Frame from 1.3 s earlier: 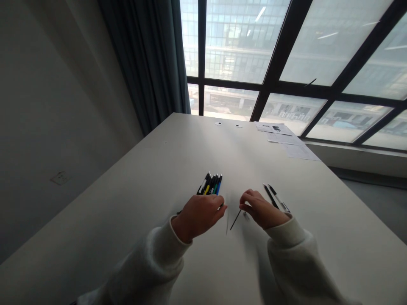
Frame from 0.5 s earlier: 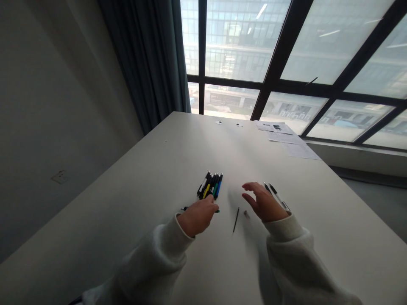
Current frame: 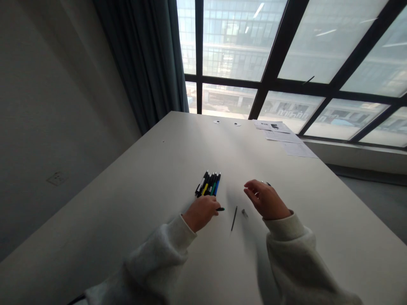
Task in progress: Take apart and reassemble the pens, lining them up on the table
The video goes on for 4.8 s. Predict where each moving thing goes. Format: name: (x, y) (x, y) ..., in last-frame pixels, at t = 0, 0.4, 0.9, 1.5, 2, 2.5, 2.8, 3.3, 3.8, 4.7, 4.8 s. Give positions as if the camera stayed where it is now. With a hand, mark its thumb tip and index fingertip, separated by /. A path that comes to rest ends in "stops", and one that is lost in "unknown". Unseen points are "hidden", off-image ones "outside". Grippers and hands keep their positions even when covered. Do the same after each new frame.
green pen with black grip: (209, 208) (211, 209) (209, 211) (209, 211) (209, 211) (209, 211) (209, 213) (204, 213) (204, 215) (211, 222) (211, 220)
thin ink refill: (234, 219) (234, 219) (234, 219) (234, 219) (234, 219) (234, 219) (234, 219) (232, 217) (238, 212) (249, 211) (252, 211)
left hand: (217, 215)/(219, 212) (220, 217)/(223, 205) (177, 209)/(167, 219) (175, 222)/(164, 229) (176, 224)/(171, 234) (183, 219)/(181, 226) (207, 220)/(211, 211) (203, 218)/(206, 214) (202, 220)/(204, 217) (210, 225)/(213, 223) (209, 225)/(212, 223)
right hand: (246, 189)/(245, 190) (251, 197)/(252, 198) (268, 231)/(270, 237) (272, 239)/(276, 252) (269, 240)/(274, 252) (261, 233)/(264, 237) (231, 222)/(238, 228) (236, 228)/(236, 229) (232, 221)/(236, 225) (242, 215)/(243, 215) (242, 216)/(244, 215)

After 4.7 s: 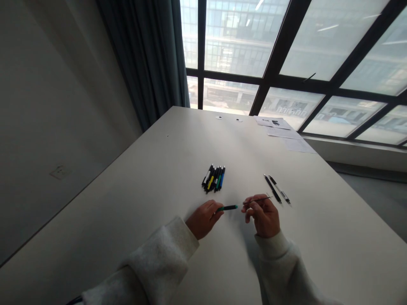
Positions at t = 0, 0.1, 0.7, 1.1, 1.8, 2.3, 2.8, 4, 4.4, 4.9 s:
small pen spring: hidden hidden hidden hidden hidden (239, 198) (235, 201) (234, 205) hidden hidden
right hand: (253, 201)/(254, 201) (254, 202)/(255, 201) (260, 196)/(261, 196) (268, 197)/(269, 194) (262, 195)/(261, 196) (245, 202)/(240, 198) (245, 200)/(244, 199) (238, 205)/(237, 203) (236, 207)/(234, 205) (240, 210)/(242, 194)

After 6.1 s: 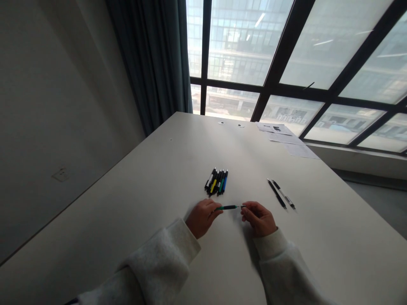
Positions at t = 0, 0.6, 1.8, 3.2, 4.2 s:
right hand: (243, 209)/(243, 205) (241, 210)/(241, 208) (241, 211)/(240, 210) (241, 210)/(241, 224) (238, 209)/(239, 223)

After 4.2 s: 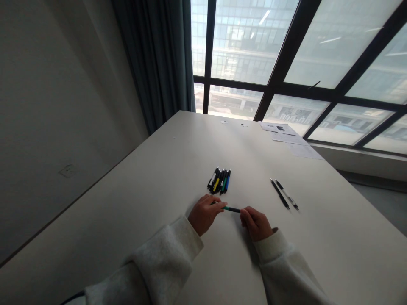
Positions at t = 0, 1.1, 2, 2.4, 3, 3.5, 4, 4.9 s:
green pen with black grip: (226, 208) (273, 195) (272, 193) (275, 196) stops
blue pen with black grip: (228, 182) (228, 182) (228, 182) (228, 182) (229, 181) (229, 182) (242, 183) (236, 198)
left hand: (224, 209)/(228, 204) (230, 218)/(228, 206) (227, 214)/(225, 214) (224, 210)/(216, 219) (225, 210)/(216, 220) (225, 210)/(215, 219) (220, 205)/(214, 215) (217, 197)/(217, 196)
right hand: (242, 209)/(243, 222) (262, 196)/(261, 195) (274, 195)/(278, 194) (233, 197)/(235, 194) (223, 194)/(224, 187) (225, 195)/(224, 187) (251, 187)/(250, 185) (255, 201)/(255, 200)

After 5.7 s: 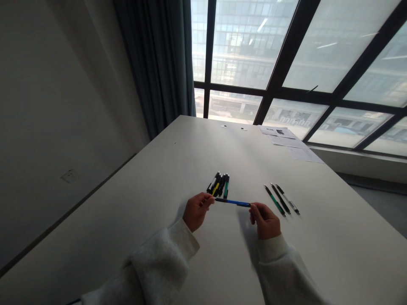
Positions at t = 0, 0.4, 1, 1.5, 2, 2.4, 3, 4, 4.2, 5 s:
blue pen with black grip: (233, 202) (233, 203) (232, 203) (232, 201) (232, 202) (232, 201) (232, 202) (225, 208) (230, 208) (223, 212)
left hand: (214, 198)/(214, 201) (214, 197)/(213, 204) (213, 197)/(213, 205) (214, 197)/(213, 201) (213, 199)/(213, 199) (213, 198)/(213, 198) (212, 199)/(213, 198) (228, 213)/(231, 212) (228, 214)/(230, 211) (226, 214)/(227, 209)
right hand: (252, 206)/(251, 206) (252, 206)/(250, 210) (253, 206)/(250, 210) (252, 206)/(250, 206) (251, 206)/(250, 205) (250, 206)/(250, 205) (250, 207)/(251, 206) (227, 227)/(227, 227) (240, 220)/(237, 226) (238, 211)/(238, 219)

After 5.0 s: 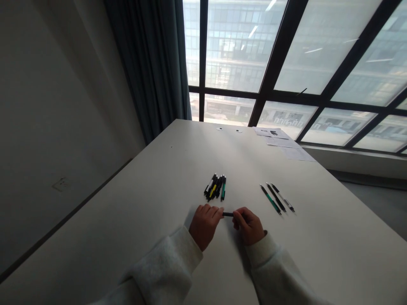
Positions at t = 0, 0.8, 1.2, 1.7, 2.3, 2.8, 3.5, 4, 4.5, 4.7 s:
blue pen with black grip: (220, 213) (220, 213) (219, 207) stops
left hand: (223, 216)/(224, 210) (223, 215)/(224, 212) (224, 209)/(224, 205) (223, 209)/(225, 205) (223, 210)/(225, 205) (223, 210)/(225, 206) (223, 209)/(224, 206) stops
right hand: (235, 212)/(234, 219) (235, 215)/(233, 208) (232, 210)/(233, 204) (232, 209)/(234, 202) (232, 209)/(231, 211) (232, 210)/(232, 208) (231, 211)/(232, 205) (233, 209)/(233, 207) (239, 207)/(238, 204) (241, 207)/(239, 204)

